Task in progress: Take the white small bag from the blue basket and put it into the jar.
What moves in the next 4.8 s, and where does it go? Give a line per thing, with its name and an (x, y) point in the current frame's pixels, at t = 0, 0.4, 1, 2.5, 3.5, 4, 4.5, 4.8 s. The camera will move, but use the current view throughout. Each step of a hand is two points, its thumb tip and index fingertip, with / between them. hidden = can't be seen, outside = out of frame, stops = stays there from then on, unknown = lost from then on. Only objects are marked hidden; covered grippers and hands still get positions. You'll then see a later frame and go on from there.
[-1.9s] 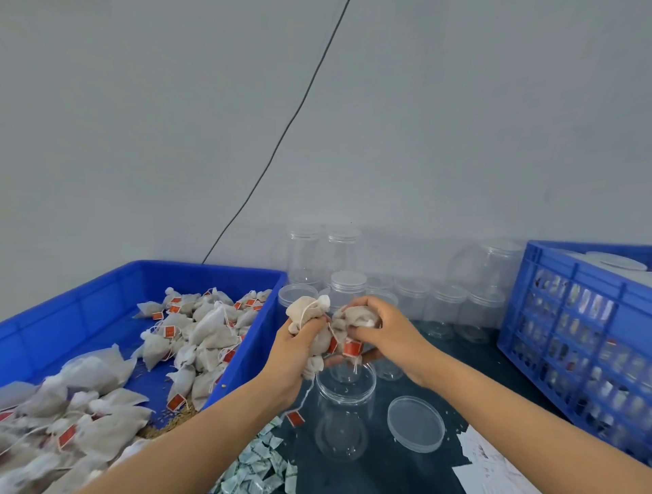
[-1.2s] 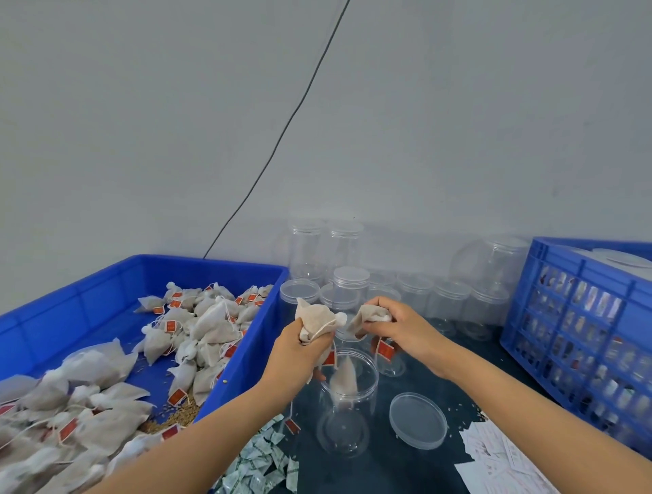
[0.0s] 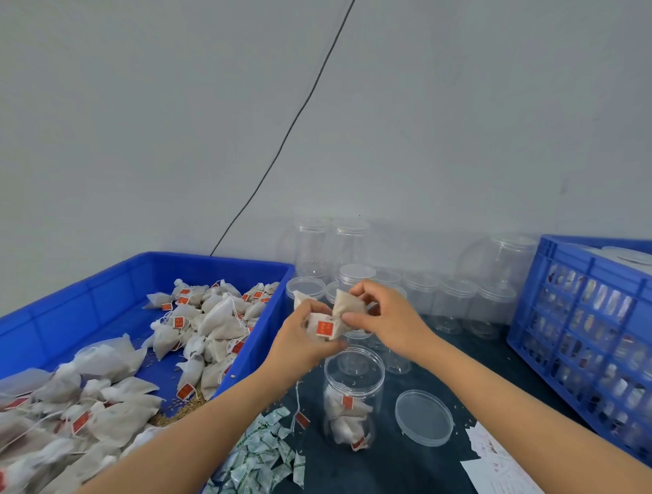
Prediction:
bunch of white tea bags: (317, 320) (313, 328) (309, 336) (219, 313) hidden hidden hidden hidden
white tea bag with red tag: (347, 306) (359, 373) (348, 405) hidden hidden hidden hidden hidden
white tea bag with red tag: hidden hidden hidden (228, 310) (327, 333) (349, 372) (351, 398) hidden
left hand: (349, 344)/(333, 316) (320, 317)/(325, 306) (320, 320)/(329, 299) (206, 295)/(221, 287) (259, 301)/(271, 298) (311, 351)/(339, 356) (297, 341)/(324, 351) (286, 396)/(296, 405)
right hand: (338, 315)/(343, 302) (349, 361)/(348, 343) (331, 314)/(336, 308) (202, 306)/(216, 281) (329, 313)/(328, 300) (355, 347)/(342, 345) (345, 381)/(338, 376) (336, 352)/(310, 368)

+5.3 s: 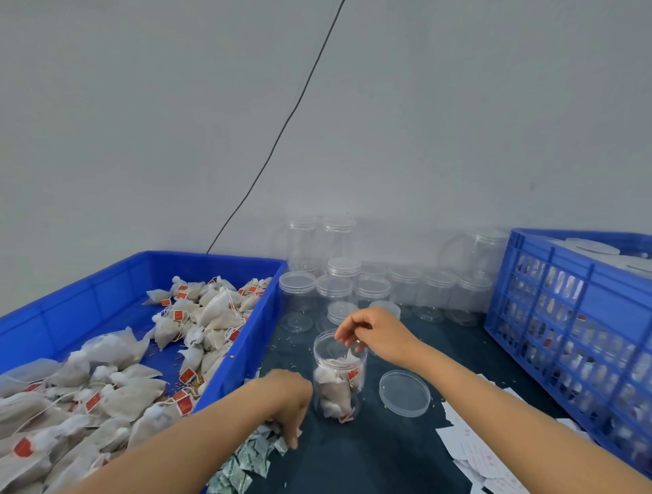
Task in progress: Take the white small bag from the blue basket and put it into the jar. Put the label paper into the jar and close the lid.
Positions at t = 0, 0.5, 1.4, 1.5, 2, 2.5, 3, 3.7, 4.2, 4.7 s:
clear plastic jar: (338, 377) (338, 377) (357, 370) (354, 369) (355, 366) (358, 367) (362, 365) (357, 364) (354, 367) (350, 347)
small green-white desiccant packet: hidden (328, 346) (346, 345) (348, 345) (353, 342) (356, 342) (361, 343) hidden hidden (341, 329)
white paper label: hidden hidden hidden hidden hidden (480, 416) (453, 363) (357, 363) (357, 362) (358, 339)
left hand: (294, 442)/(288, 423) (334, 338)/(328, 335) (370, 399)/(368, 315) (370, 395)/(362, 312) (375, 387)/(357, 311) (373, 392)/(363, 317) (373, 394)/(359, 302) (374, 391)/(357, 300) (366, 390)/(357, 335) (363, 370)/(341, 319)
right hand: (364, 332)/(340, 342) (390, 329)/(369, 330) (370, 370)/(358, 378) (369, 371)/(365, 379) (456, 347)/(431, 349) (481, 415)/(476, 405) (447, 353)/(453, 350) (354, 351)/(360, 336) (361, 359)/(346, 349) (383, 320)/(375, 319)

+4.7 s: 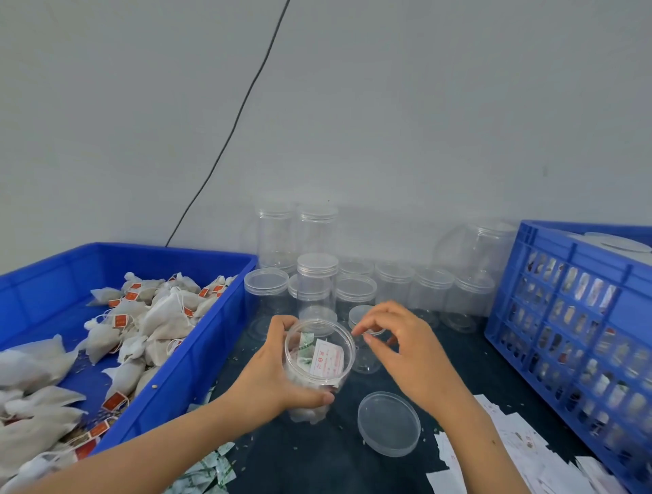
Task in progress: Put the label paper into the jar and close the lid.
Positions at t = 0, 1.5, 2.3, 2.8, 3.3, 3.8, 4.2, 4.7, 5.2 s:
clear plastic jar: (316, 370) (312, 361) (303, 348) (310, 347) (316, 360) (310, 348) (314, 341) (323, 328) (489, 260)
clear round jar lid: (388, 424) (329, 346) (342, 328) (348, 331) (349, 340) (347, 328) (354, 323) (363, 291) (533, 199)
left hand: (331, 401)/(307, 332) (339, 404)/(320, 322) (293, 316)/(320, 358) (291, 313)/(316, 334) (306, 332)/(333, 388) (291, 314)/(325, 348) (285, 311)/(319, 331) (288, 314)/(320, 315) (483, 283)/(457, 226)
right hand: (359, 335)/(349, 334) (291, 371)/(311, 299) (331, 325)/(329, 270) (338, 318)/(337, 276) (340, 334)/(324, 293) (338, 320)/(332, 280) (347, 309)/(336, 277) (332, 296)/(377, 269) (488, 215)/(531, 166)

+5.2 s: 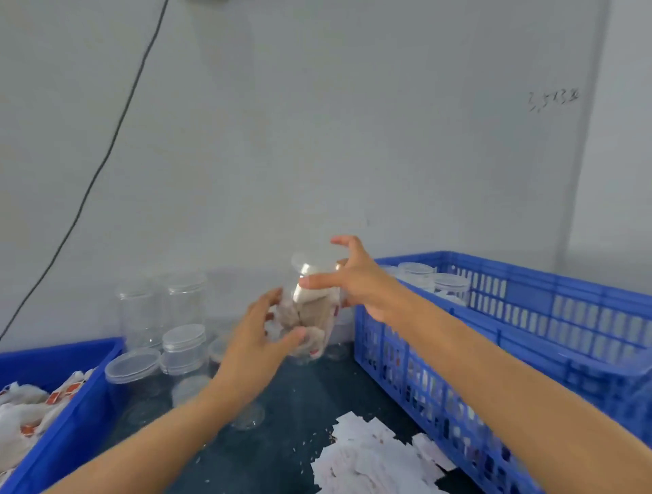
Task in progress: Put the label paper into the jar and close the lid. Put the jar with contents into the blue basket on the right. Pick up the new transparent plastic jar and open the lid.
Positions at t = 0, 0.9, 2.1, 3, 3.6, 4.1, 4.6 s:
clear plastic jar: (309, 311) (460, 296) hidden hidden hidden hidden hidden
clear round jar lid: (318, 269) (454, 278) hidden hidden hidden hidden hidden
clear plastic jar: (271, 335) (271, 335) (271, 335) (276, 342) (285, 322) (257, 419) (242, 456)
clear round jar lid: (271, 321) (271, 321) (271, 321) (276, 321) (283, 297) (260, 382) (247, 415)
left hand: (305, 330)/(286, 288) (446, 266)/(442, 281) (271, 342)/(272, 332) (291, 327)/(260, 306) (308, 329)/(269, 280) (291, 446)/(245, 392) (260, 485)/(251, 428)
right hand: (298, 281)/(328, 238) (448, 303)/(449, 269) (313, 323)/(306, 316) (291, 334)/(286, 323) (266, 313)/(291, 275) (237, 388)/(254, 362) (224, 423)/(216, 396)

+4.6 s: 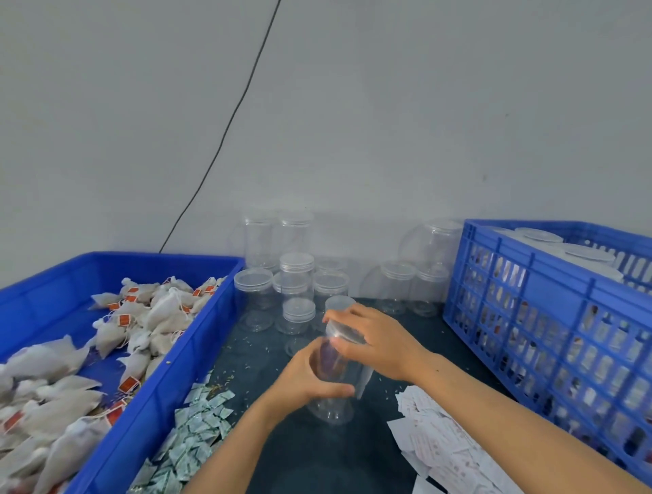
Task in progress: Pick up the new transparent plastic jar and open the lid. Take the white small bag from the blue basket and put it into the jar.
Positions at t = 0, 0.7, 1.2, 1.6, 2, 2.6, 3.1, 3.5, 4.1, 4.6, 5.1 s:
clear plastic jar: (340, 367) (314, 350) (317, 354) (320, 354) (324, 359) (314, 364) (316, 361) (307, 362) (302, 368) (297, 369) (297, 369)
clear round jar lid: (348, 334) (326, 331) (331, 337) (335, 340) (338, 348) (328, 350) (335, 347) (346, 323) (350, 385) (345, 395) (345, 395)
left hand: (355, 393)/(347, 348) (332, 381)/(300, 337) (333, 382)/(303, 338) (334, 385)/(308, 338) (333, 394)/(312, 343) (328, 400)/(312, 352) (333, 396)/(311, 341) (324, 389)/(300, 342) (319, 397)/(303, 350) (298, 396)/(274, 351) (132, 376)/(141, 354)
right hand: (330, 335)/(322, 313) (315, 350)/(316, 302) (307, 336)/(322, 303) (309, 334)/(328, 311) (311, 342)/(322, 316) (332, 371)/(305, 327) (318, 339)/(327, 320) (345, 351)/(336, 293) (348, 407)/(370, 377) (350, 321)/(342, 313) (171, 343)/(147, 347)

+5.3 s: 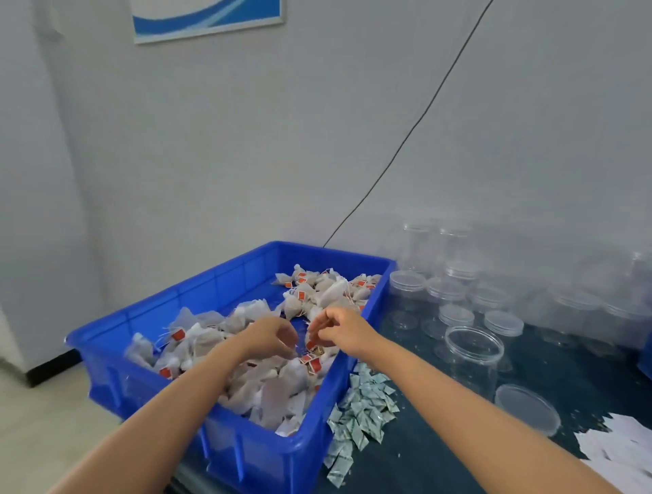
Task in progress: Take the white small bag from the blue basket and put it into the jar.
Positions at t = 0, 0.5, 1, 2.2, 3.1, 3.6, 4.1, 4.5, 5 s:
bunch of white tea bags: hidden hidden (268, 358) (252, 319) (293, 317) (337, 295) (402, 292) (441, 294) (421, 297)
white tea bag with red tag: hidden hidden hidden hidden hidden hidden (430, 311) (460, 317) (484, 296)
left hand: (297, 354)/(299, 343) (266, 353)/(253, 354) (265, 328)/(270, 340) (270, 311)/(257, 312) (294, 281)/(315, 297) (348, 272)/(361, 288) (410, 266)/(418, 277) (453, 262)/(464, 279) (437, 274)/(441, 289)
right hand: (324, 334)/(311, 333) (252, 424)/(236, 375) (276, 362)/(275, 360) (245, 414)/(237, 377) (299, 302)/(299, 292) (350, 285)/(345, 274) (429, 283)/(411, 267) (472, 290)/(457, 269) (494, 285)/(494, 288)

